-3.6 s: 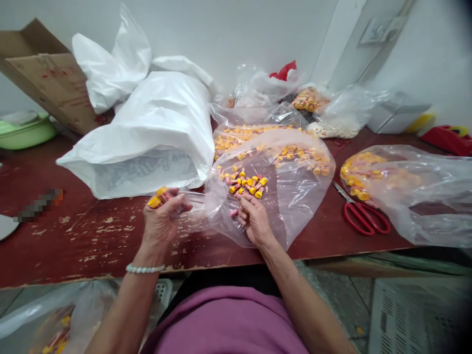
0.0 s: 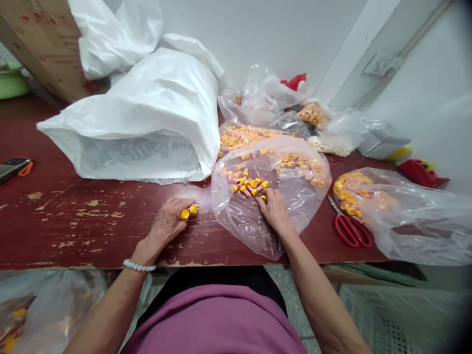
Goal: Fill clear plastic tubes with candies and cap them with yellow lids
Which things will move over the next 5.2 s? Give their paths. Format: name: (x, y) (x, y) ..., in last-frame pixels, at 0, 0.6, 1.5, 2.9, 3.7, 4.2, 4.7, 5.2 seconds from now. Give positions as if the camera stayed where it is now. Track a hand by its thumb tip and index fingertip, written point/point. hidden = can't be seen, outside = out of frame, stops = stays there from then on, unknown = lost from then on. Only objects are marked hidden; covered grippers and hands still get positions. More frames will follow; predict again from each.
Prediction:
bunch of clear tubes with yellow lids: (188, 212) (197, 238) (201, 240) (176, 260) hidden hidden hidden hidden
yellow lid with candy: hidden (228, 224) (216, 229) hidden hidden hidden hidden hidden
left hand: (185, 216)/(197, 204) (213, 243)/(214, 231) (213, 244)/(216, 236) (194, 266)/(193, 252) outside (82, 262)/(55, 251) (192, 179)/(196, 170) (181, 191)/(182, 185)
right hand: (259, 198)/(261, 194) (231, 227)/(220, 219) (206, 262)/(213, 226) (173, 292)/(169, 254) (186, 258)/(178, 241) (189, 248)/(180, 239) (193, 247)/(184, 239) (192, 247)/(184, 241)

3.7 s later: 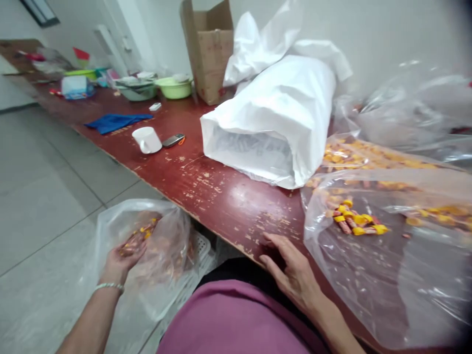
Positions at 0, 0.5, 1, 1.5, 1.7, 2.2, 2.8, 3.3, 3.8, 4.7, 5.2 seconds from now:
bunch of clear tubes with yellow lids: hidden hidden hidden (267, 186) (264, 198) (279, 236) (289, 251) (292, 250) (297, 250) (303, 264) (306, 267)
yellow lid with candy: hidden hidden hidden hidden hidden hidden (323, 257) (311, 251) (300, 245) (310, 265) hidden
yellow lid with candy: hidden hidden hidden hidden hidden hidden hidden hidden hidden (330, 263) (309, 262)
left hand: (137, 241)/(139, 235) (199, 212)/(191, 196) (282, 183)/(287, 175) (278, 191)/(278, 185) (273, 205)/(272, 196) (297, 247)/(294, 236) (312, 264)/(311, 254) (339, 300)/(337, 299) (310, 251)/(309, 246) (322, 279)/(316, 270) (328, 300)/(326, 293)
right hand: (267, 256)/(265, 237) (271, 249)/(266, 236) (276, 250)/(271, 239) (274, 250)/(269, 240) (293, 256)/(287, 246) (352, 231)/(355, 223) (326, 262)/(310, 248) (321, 234)/(322, 217) unknown

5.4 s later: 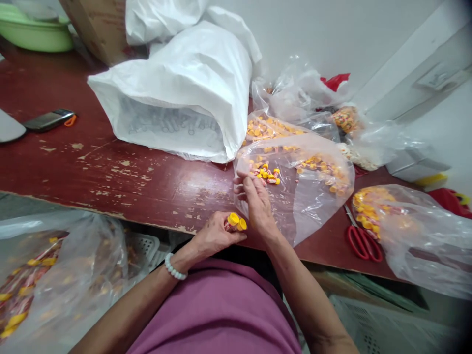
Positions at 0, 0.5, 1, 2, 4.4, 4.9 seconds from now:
bunch of clear tubes with yellow lids: (236, 223) (223, 219) (220, 216) (216, 220) hidden hidden
left hand: (249, 237)/(245, 233) (232, 235)/(236, 225) (235, 228)/(234, 220) (226, 230)/(226, 227) (81, 191)/(57, 183) (170, 118)/(163, 116)
right hand: (244, 182)/(236, 174) (213, 243)/(213, 210) (213, 242)/(218, 195) (210, 240)/(212, 209) (205, 225)/(200, 218) (207, 223)/(205, 216)

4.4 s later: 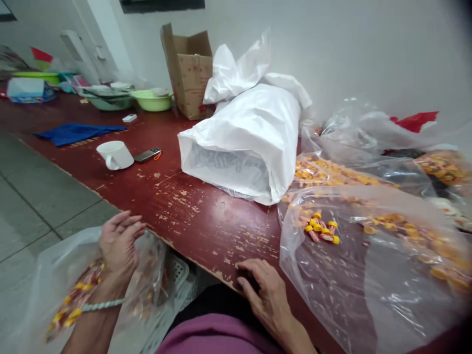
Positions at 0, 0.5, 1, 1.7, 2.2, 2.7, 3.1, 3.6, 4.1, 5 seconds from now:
bunch of clear tubes with yellow lids: hidden hidden hidden hidden (252, 231) (252, 231) (258, 245) (260, 252) (251, 253) (260, 263)
left hand: (153, 217)/(141, 208) (224, 158)/(218, 155) (232, 162)/(222, 159) (253, 208)/(252, 196) (214, 189)/(200, 178) (218, 209)/(217, 195) (263, 254)/(256, 248) (263, 260)/(265, 233) (265, 268)/(264, 249) (278, 280)/(277, 265)
right hand: (244, 279)/(239, 269) (246, 278)/(246, 268) (249, 270)/(247, 264) (251, 277)/(245, 268) (262, 269)/(261, 247) (279, 252)/(279, 233) (282, 252)/(283, 237) (273, 267)/(272, 245) (281, 274)/(280, 253) (306, 282)/(292, 265)

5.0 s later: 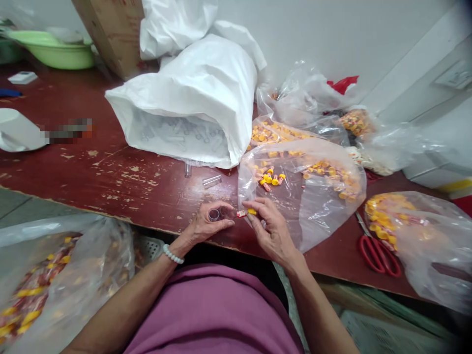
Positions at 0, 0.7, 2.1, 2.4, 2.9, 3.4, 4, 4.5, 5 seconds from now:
yellow lid with candy: (248, 211) (232, 213) (235, 213) (235, 213) (235, 213) (235, 213) hidden hidden hidden
yellow lid with candy: hidden hidden (274, 186) (228, 205) (222, 211) (225, 210) hidden hidden hidden
yellow lid with candy: hidden hidden hidden hidden hidden (261, 181) (218, 206) (213, 213) (211, 212)
right hand: (251, 215)/(241, 205) (247, 224)/(233, 215) (271, 187)/(272, 183) (224, 211)/(226, 202) (225, 224)/(221, 214) (262, 184)/(261, 179) (219, 211)/(218, 202) (209, 237)/(212, 214) (209, 236)/(209, 204)

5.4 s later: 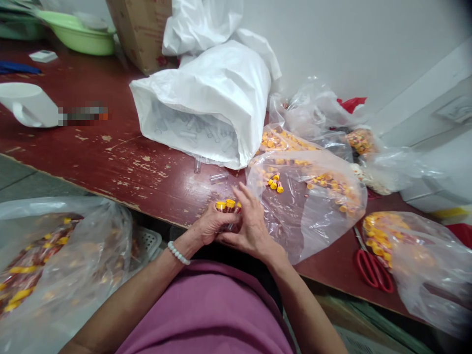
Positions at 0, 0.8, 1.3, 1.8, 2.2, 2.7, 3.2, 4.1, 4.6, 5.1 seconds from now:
bunch of clear tubes with yellow lids: (227, 211) (225, 217) (221, 221) (212, 223) (204, 224) (85, 242) hidden hidden hidden hidden
yellow lid with candy: (220, 206) (217, 208) (216, 212) (201, 214) (199, 215) hidden hidden hidden hidden hidden
clear plastic tube: (197, 166) (197, 166) (197, 166) (197, 166) (197, 166) (197, 166) (197, 166) (199, 178) (200, 187) (213, 194)
clear plastic tube: (219, 178) (219, 178) (219, 178) (219, 178) (219, 178) (219, 178) (219, 178) (216, 179) (211, 182) (220, 190)
left hand: (240, 222)/(241, 212) (238, 220)/(239, 214) (236, 229)/(237, 217) (223, 226)/(226, 217) (216, 233)/(217, 222) (100, 226)/(96, 226) (33, 231)/(28, 228) (204, 168)/(201, 165) (208, 190)/(210, 178) (221, 202)/(224, 191)
right hand: (220, 235)/(232, 193) (222, 237)/(232, 198) (217, 240)/(220, 211) (207, 243)/(217, 206) (199, 241)/(200, 213) (202, 228)/(203, 204) (205, 225)/(202, 212) (220, 181)/(217, 174) (214, 186)/(212, 180) (248, 195)/(241, 186)

